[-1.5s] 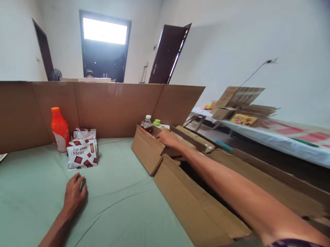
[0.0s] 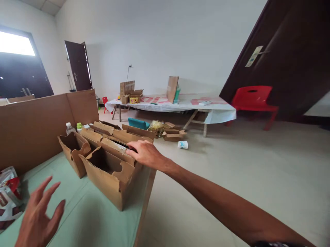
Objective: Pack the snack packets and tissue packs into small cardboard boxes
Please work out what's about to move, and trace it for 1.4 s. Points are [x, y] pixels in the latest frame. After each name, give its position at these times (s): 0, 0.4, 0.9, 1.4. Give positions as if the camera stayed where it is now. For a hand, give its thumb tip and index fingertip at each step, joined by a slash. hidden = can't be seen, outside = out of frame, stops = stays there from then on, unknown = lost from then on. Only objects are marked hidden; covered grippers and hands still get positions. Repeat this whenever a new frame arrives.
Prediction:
red snack packet: hidden [122, 152] [115, 154] [113, 130]
left hand: [60, 201]/[60, 184] [107, 163]/[122, 152] [115, 160]/[121, 166] [116, 168]/[121, 163]
right hand: [126, 151]/[125, 150] [128, 152]/[120, 153] [119, 158]/[120, 155] [124, 124]/[122, 127]

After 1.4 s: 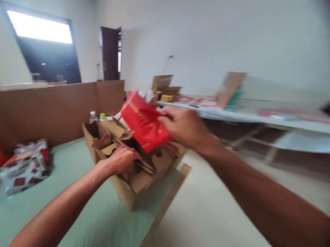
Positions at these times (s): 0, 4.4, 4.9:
red snack packet: [143, 122] [35, 158] [35, 158]
left hand: [136, 163]/[142, 160] [13, 218]/outside unknown
right hand: [159, 119]/[155, 121] [55, 144]/[56, 143] unknown

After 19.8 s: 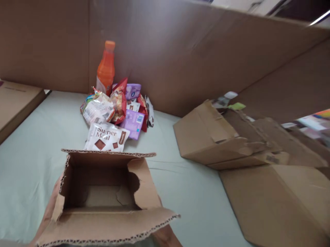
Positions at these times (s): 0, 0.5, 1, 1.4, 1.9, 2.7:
red snack bag with yellow picture: [119, 102] [119, 102] [142, 75] [164, 141] [122, 167] [106, 186]
small cardboard box: hidden hidden hidden [105, 175] [104, 180] [106, 192]

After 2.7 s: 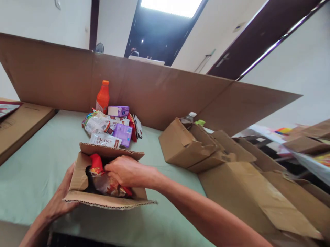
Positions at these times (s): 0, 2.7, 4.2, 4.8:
white Super Meal packet: [105, 141] [182, 137] [104, 176] hidden
red snack bag with yellow picture: [106, 178] [111, 192] [111, 192] hidden
left hand: [85, 196]/[80, 162] [86, 224]/[106, 197] [77, 193]/[73, 167] [79, 198]/[90, 177]
right hand: [111, 178]/[111, 178] [173, 150]/[171, 151] [121, 154]/[115, 152] [129, 217]/[117, 182]

